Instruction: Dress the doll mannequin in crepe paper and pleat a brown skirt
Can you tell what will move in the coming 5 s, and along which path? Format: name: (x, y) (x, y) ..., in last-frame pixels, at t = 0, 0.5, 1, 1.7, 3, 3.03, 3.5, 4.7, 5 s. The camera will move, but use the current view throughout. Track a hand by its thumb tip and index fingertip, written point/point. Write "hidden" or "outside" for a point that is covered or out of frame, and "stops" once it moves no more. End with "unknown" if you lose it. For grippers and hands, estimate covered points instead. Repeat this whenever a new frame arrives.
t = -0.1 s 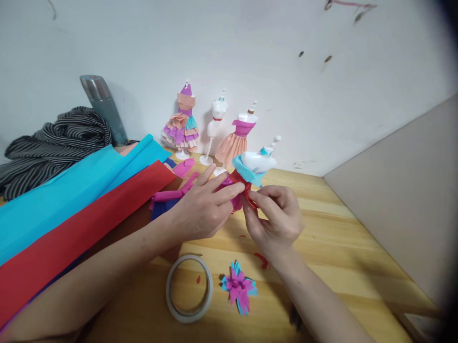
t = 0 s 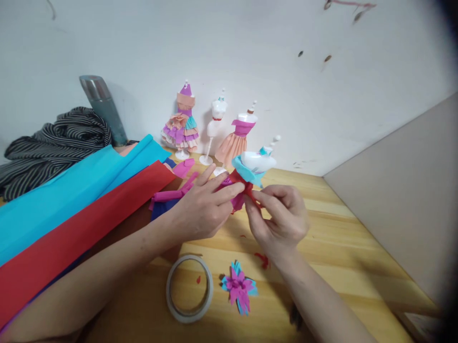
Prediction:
doll mannequin in magenta skirt and turquoise top: (242, 184) (242, 184) (242, 183) (241, 181) (234, 183) stops
left hand: (231, 207)/(233, 201) (230, 207)/(231, 204) (232, 200)/(227, 212) (235, 198)/(233, 209) (226, 177)/(220, 191) (226, 177)/(220, 190) (229, 177)/(224, 188) (229, 178)/(215, 193) (226, 177)/(211, 193)

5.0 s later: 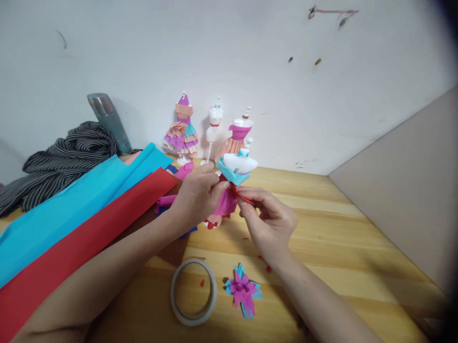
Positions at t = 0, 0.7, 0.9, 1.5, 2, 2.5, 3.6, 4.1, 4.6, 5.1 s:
red crepe paper strip: (237, 192) (238, 193) (237, 193) (236, 194) (231, 198) (224, 199) (224, 184) (225, 184) (229, 189) (230, 188)
left hand: (224, 181)/(210, 197) (225, 181)/(210, 193) (227, 182)/(211, 194) (227, 185)/(209, 192) (227, 184)/(208, 191) (225, 186)/(207, 193) (229, 193)/(203, 187) (224, 191)/(210, 190) (231, 185)/(209, 187) (227, 183)/(210, 186)
right hand: (241, 200)/(237, 199) (242, 202)/(239, 200) (241, 202)/(236, 202) (239, 203)/(233, 200) (233, 207)/(227, 199) (235, 211)/(222, 202) (236, 212)/(227, 217) (245, 207)/(236, 216) (244, 208)/(234, 216) (252, 202)/(243, 205)

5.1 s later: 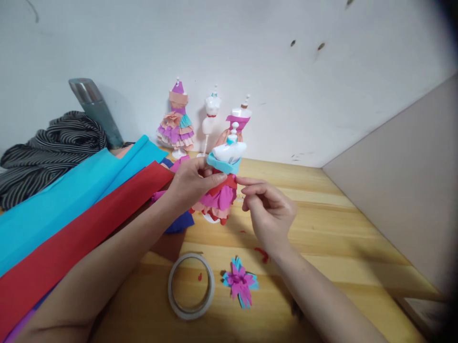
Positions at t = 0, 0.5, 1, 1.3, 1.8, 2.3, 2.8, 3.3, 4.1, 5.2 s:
doll mannequin in magenta skirt and turquoise top: (223, 181) (227, 178) (237, 181) (243, 183) (235, 183) (237, 181) (237, 180) (237, 182) (237, 182) (234, 184)
red crepe paper strip: (228, 182) (227, 180) (239, 179) (245, 181) (236, 179) stops
magenta and turquoise paper flower: (240, 280) (240, 280) (240, 280) (240, 280) (240, 280) (240, 280) (238, 281) (244, 270) (253, 230) (236, 205)
left hand: (225, 176)/(207, 179) (230, 188)/(209, 186) (233, 203)/(209, 203) (237, 211)/(214, 214) (236, 194)/(236, 175) (230, 193)/(232, 176) (228, 189)/(230, 170) (217, 172)/(217, 172) (219, 210)/(203, 219) (227, 169)/(216, 181)
right hand: (250, 195)/(241, 199) (246, 195)/(237, 192) (244, 190)/(247, 178) (242, 186)/(248, 174) (241, 185)/(245, 170) (260, 184)/(261, 176) (251, 286)/(249, 282) (247, 270)/(260, 275) (258, 231)/(264, 228) (247, 210)/(241, 204)

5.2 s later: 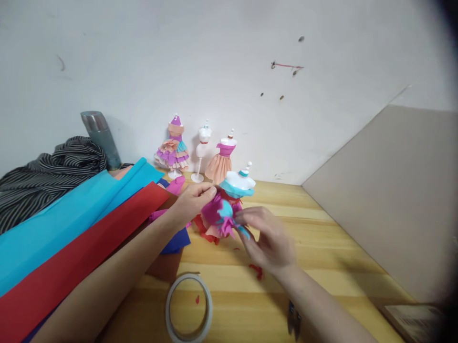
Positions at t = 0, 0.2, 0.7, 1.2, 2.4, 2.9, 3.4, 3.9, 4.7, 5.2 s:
magenta and turquoise paper flower: (229, 219) (232, 216) (232, 206) (232, 201) stops
left hand: (220, 189)/(211, 199) (220, 189)/(210, 200) (221, 187)/(217, 199) (231, 207)/(229, 194) (227, 198)/(225, 200) (226, 202)/(226, 203) (225, 202)/(225, 201) (224, 201)/(226, 198) (227, 199)/(227, 202) (225, 199)/(223, 203)
right hand: (238, 224)/(232, 218) (243, 219)/(238, 218) (242, 209)/(242, 211) (238, 202)/(246, 203) (237, 200)/(242, 204) (237, 201)/(241, 206) (236, 202)/(240, 209) (237, 201)/(243, 204) stops

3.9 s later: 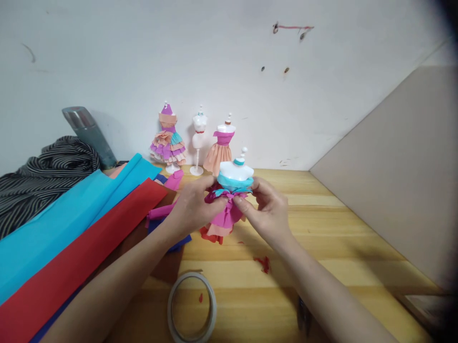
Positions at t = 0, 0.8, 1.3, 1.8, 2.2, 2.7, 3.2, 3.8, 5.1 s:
left hand: (222, 197)/(224, 193) (226, 195)/(226, 197) (223, 195)/(221, 199) (225, 196)/(221, 202) (225, 196)/(222, 200) (222, 197)/(227, 184) stops
right hand: (237, 196)/(243, 200) (238, 194)/(244, 201) (234, 196)/(242, 200) (237, 193)/(243, 201) (239, 192)/(243, 201) (245, 194)/(249, 201) (243, 192)/(246, 191) (239, 206)/(236, 188) (243, 199)/(234, 194)

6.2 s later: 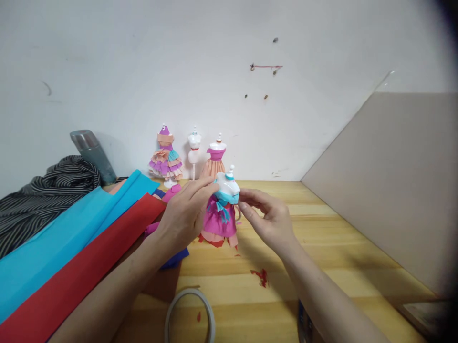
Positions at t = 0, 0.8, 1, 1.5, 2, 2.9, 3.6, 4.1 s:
magenta and turquoise paper flower: (223, 210) (222, 200) (221, 205) (222, 203) (234, 205) (230, 203) (230, 203) (225, 204)
left hand: (204, 198)/(220, 189) (207, 188)/(213, 183) (199, 173)/(202, 172) (208, 153)/(211, 158) (234, 173)/(230, 178) (228, 174)/(225, 183) (228, 174)/(226, 183) (222, 175)/(223, 175)
right hand: (240, 203)/(232, 193) (237, 177)/(234, 175) (239, 178)/(234, 175) (236, 176)/(228, 174) (262, 205)/(253, 196) (244, 197)/(237, 193) (270, 222)/(260, 217) (316, 307)/(304, 310)

